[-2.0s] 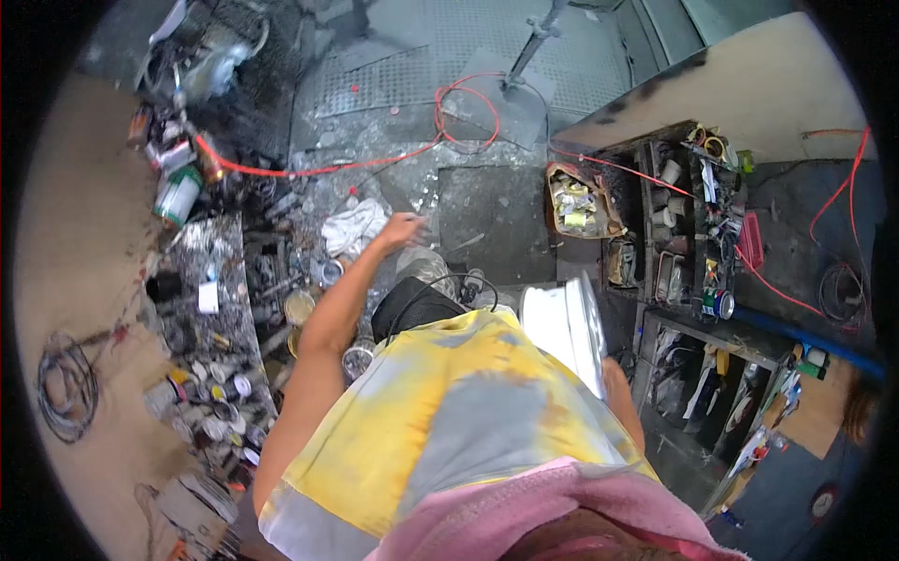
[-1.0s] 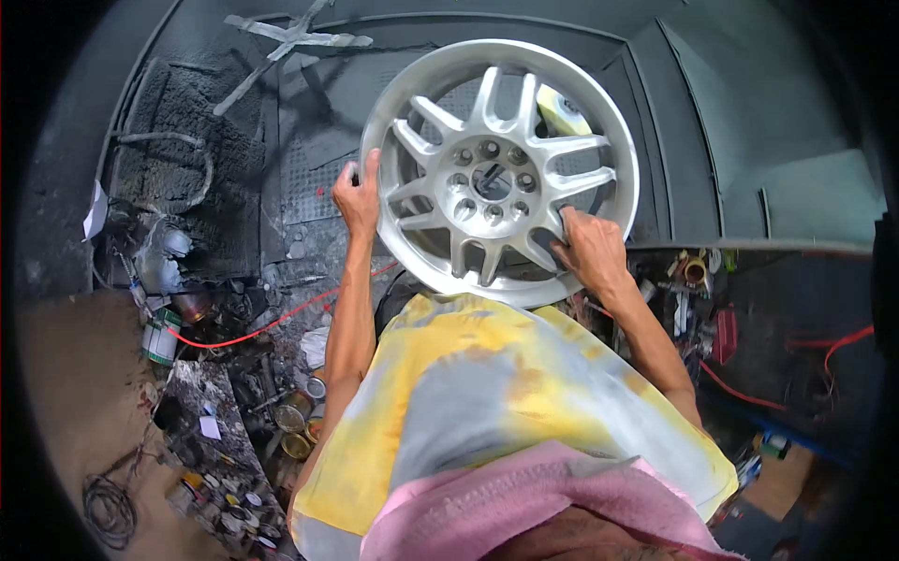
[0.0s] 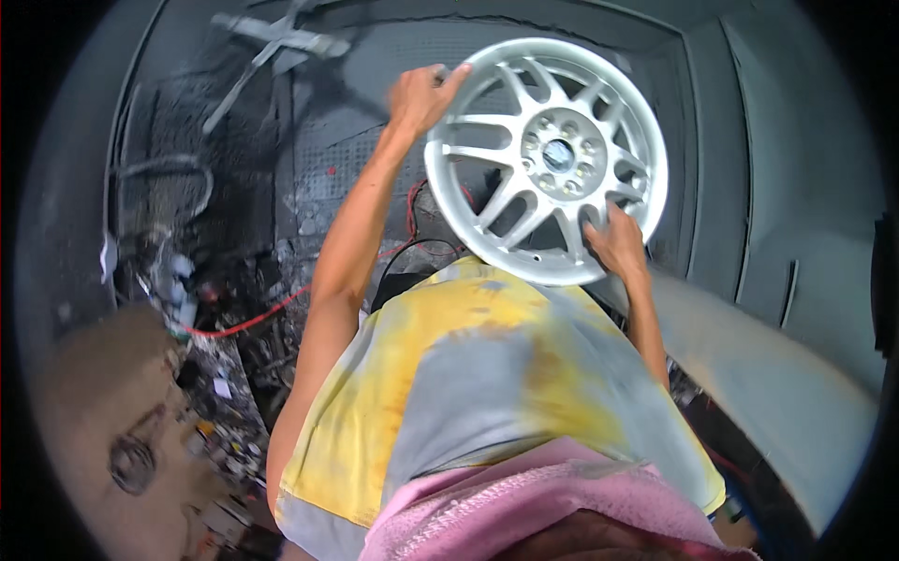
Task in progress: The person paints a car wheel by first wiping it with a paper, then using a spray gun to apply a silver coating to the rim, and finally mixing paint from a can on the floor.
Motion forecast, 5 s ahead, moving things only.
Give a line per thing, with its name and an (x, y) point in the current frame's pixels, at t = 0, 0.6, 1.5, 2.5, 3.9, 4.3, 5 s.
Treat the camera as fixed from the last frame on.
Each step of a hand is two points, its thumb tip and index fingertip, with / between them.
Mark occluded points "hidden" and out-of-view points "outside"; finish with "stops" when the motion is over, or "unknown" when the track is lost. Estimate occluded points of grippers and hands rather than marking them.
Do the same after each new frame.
metal spray gun with paper strainer in its cup: (132, 280) (139, 285) (164, 225) (245, 420) (671, 236) (625, 231) (618, 152)
left hand: (468, 71)/(444, 85) (151, 269)/(147, 276) (194, 249)/(188, 243) (288, 398)/(275, 393) (571, 279)/(585, 256) (549, 189)/(547, 182) (528, 159)/(535, 152)
right hand: (587, 227)/(607, 209) (376, 183)/(391, 177) (195, 252)/(179, 238) (254, 404)/(242, 415) (630, 225)/(641, 201) (600, 235)/(610, 212) (590, 168)/(604, 158)

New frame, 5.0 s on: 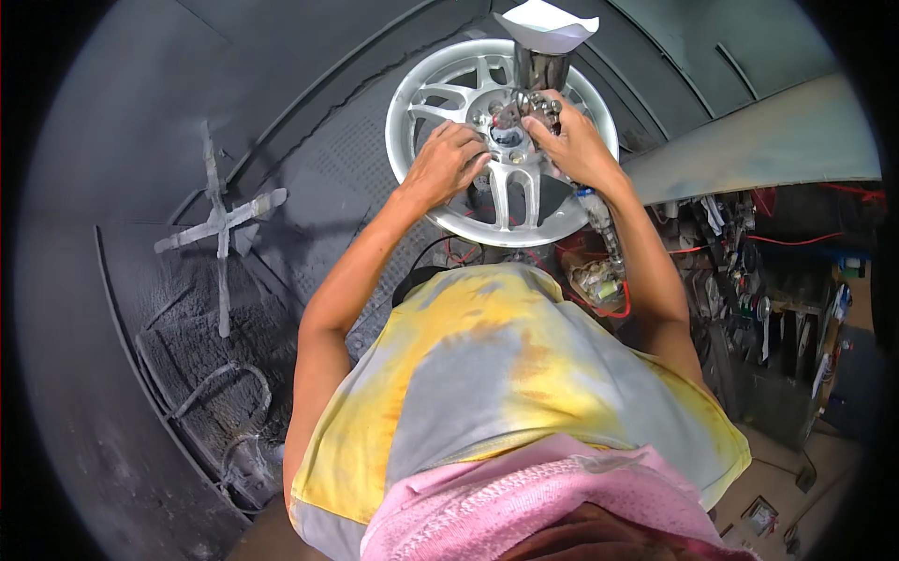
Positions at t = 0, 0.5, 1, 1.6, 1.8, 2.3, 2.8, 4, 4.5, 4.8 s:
metal spray gun with paper strainer in its cup: (535, 95) (573, 220) (646, 176) (642, 209) (646, 204) (611, 203) (576, 190) (522, 110) (636, 133) (642, 213)
left hand: (485, 159)/(484, 151) (469, 136)/(467, 129) (451, 91)/(428, 94) (562, 98)/(551, 85) (583, 150)/(580, 139) (493, 211)/(472, 210) (473, 135)/(442, 100) (474, 119)/(467, 90) (474, 92)/(453, 107) (460, 89)/(453, 106)
right hand: (529, 124)/(531, 110) (571, 251)/(571, 227) (631, 195)/(640, 180) (623, 228)/(635, 211) (627, 224)/(638, 209) (603, 230)/(609, 210) (569, 220)/(571, 194) (516, 132)/(518, 116) (619, 145)/(632, 136) (625, 228)/(636, 216)

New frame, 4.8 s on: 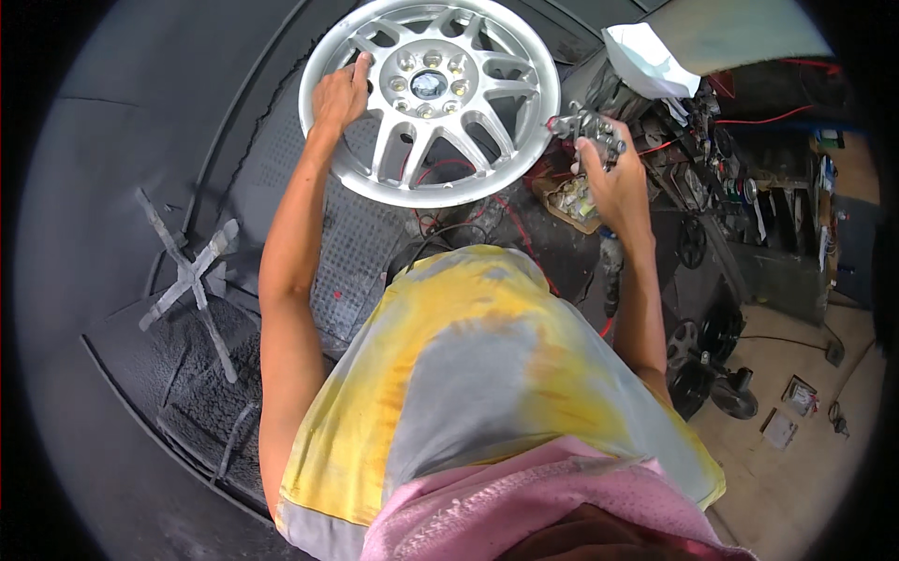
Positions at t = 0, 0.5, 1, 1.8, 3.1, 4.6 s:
silver alloy car wheel: (430, 93) (435, 100) (451, 134) (425, 87) (368, 86) (347, 95)
metal spray gun with paper strainer in its cup: (597, 121) (557, 211) (531, 226) (449, 172) (463, 66) (415, 96)
left hand: (365, 55)/(366, 74) (389, 124)/(356, 127) (467, 215)/(484, 171) (328, 71)/(325, 43) (391, 125)/(391, 117) (295, 135)/(296, 148)
right hand: (583, 140)/(592, 125) (545, 242)/(551, 211) (522, 263)/(529, 229) (428, 206)/(446, 175) (441, 89)/(462, 73) (397, 125)/(416, 107)

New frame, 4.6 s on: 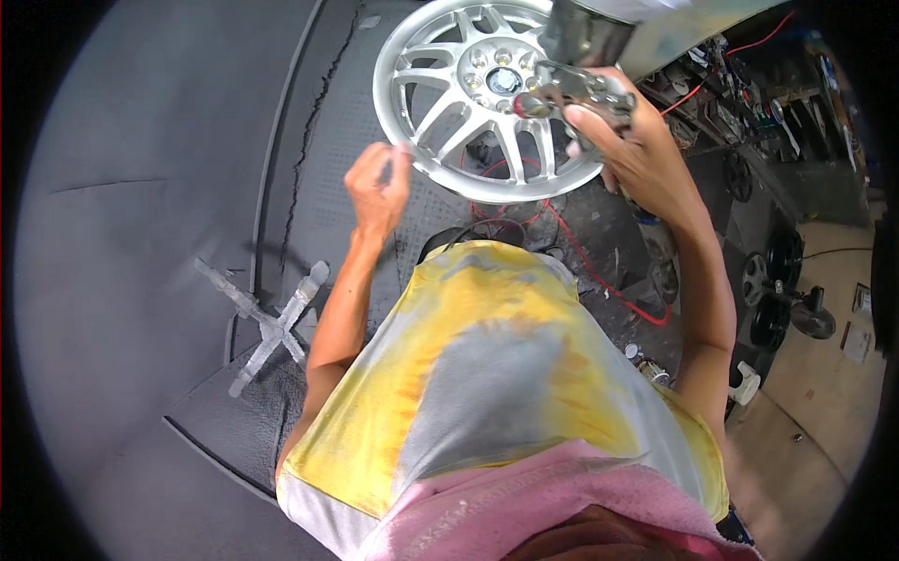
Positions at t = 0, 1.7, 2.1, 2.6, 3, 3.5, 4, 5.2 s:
metal spray gun with paper strainer in its cup: (579, 84) (497, 37) (521, 20) (509, 33) (504, 33) (514, 22) (502, 39) (525, 15)
left hand: (408, 146)/(408, 161) (419, 169)/(428, 177) (438, 185)/(446, 188) (441, 180)/(447, 185) (429, 178)/(435, 177) (448, 184)/(451, 187) (418, 159)/(426, 162) (418, 179)/(428, 176)
right hand: (576, 112)/(574, 95) (487, 49)/(497, 33) (522, 41)/(533, 17) (503, 52)/(510, 29) (499, 54)/(507, 32) (516, 41)/(523, 15) (488, 58)/(498, 40) (522, 30)/(533, 9)

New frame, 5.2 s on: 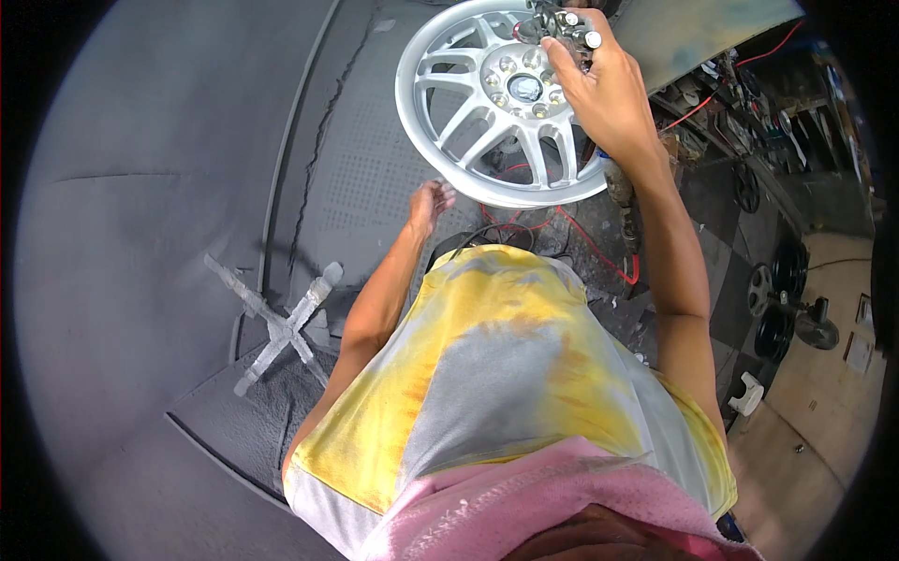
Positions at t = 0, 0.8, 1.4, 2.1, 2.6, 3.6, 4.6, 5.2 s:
metal spray gun with paper strainer in its cup: (556, 27) (710, 168) (714, 236) (708, 183) (674, 135) (714, 126) (705, 193) (596, 201)
left hand: (435, 183)/(444, 181) (441, 171)/(462, 170) (498, 189)/(515, 179) (409, 121)/(428, 119) (412, 169)/(442, 172) (426, 178)/(458, 185) (442, 150)/(455, 152) (488, 199)/(516, 199)
right hand: (553, 41)/(563, 21) (699, 188)/(705, 166) (700, 262)/(707, 231) (695, 200)/(704, 183) (666, 161)/(672, 140) (703, 142)/(705, 117) (695, 214)/(703, 192) (587, 233)/(596, 201)

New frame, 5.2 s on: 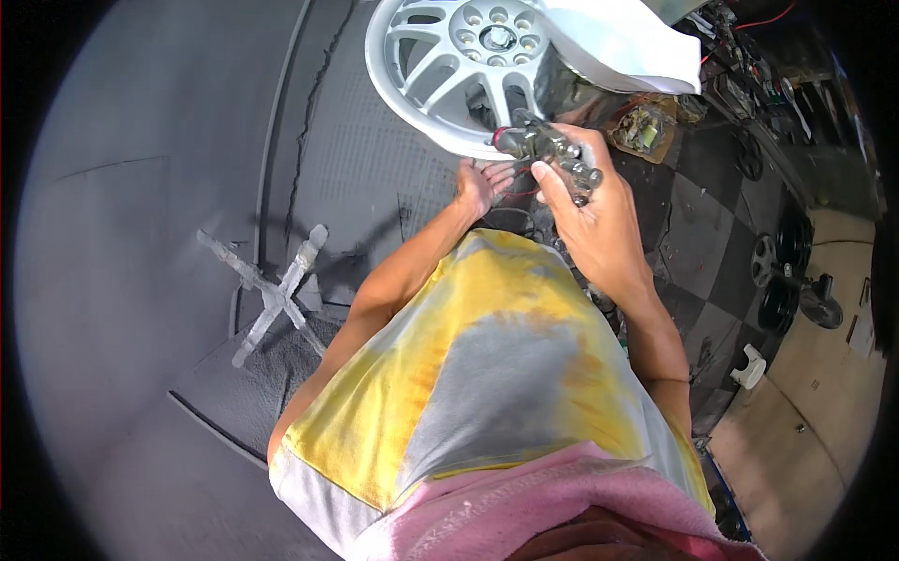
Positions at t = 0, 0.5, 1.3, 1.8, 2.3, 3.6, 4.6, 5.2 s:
silver alloy car wheel: (489, 50) (489, 54) (494, 57) (494, 53) (489, 56) (479, 59) (473, 61) (487, 50)
metal spray gun with paper strainer in its cup: (553, 135) (573, 143) (552, 138) (548, 95) (542, 105) (531, 115) (522, 119) (522, 86)
left hand: (469, 155)/(499, 154) (427, 141)/(441, 142) (500, 158)/(509, 161) (420, 131)/(430, 130) (458, 145)/(465, 148) (510, 170)/(516, 181) (534, 255)/(533, 242) (446, 140)/(459, 141)
right hand: (545, 168)/(555, 135) (568, 175)/(578, 146) (545, 172)/(556, 137) (535, 127)/(550, 98) (533, 141)/(547, 107) (522, 148)/(535, 115) (519, 153)/(529, 120) (506, 122)/(523, 87)

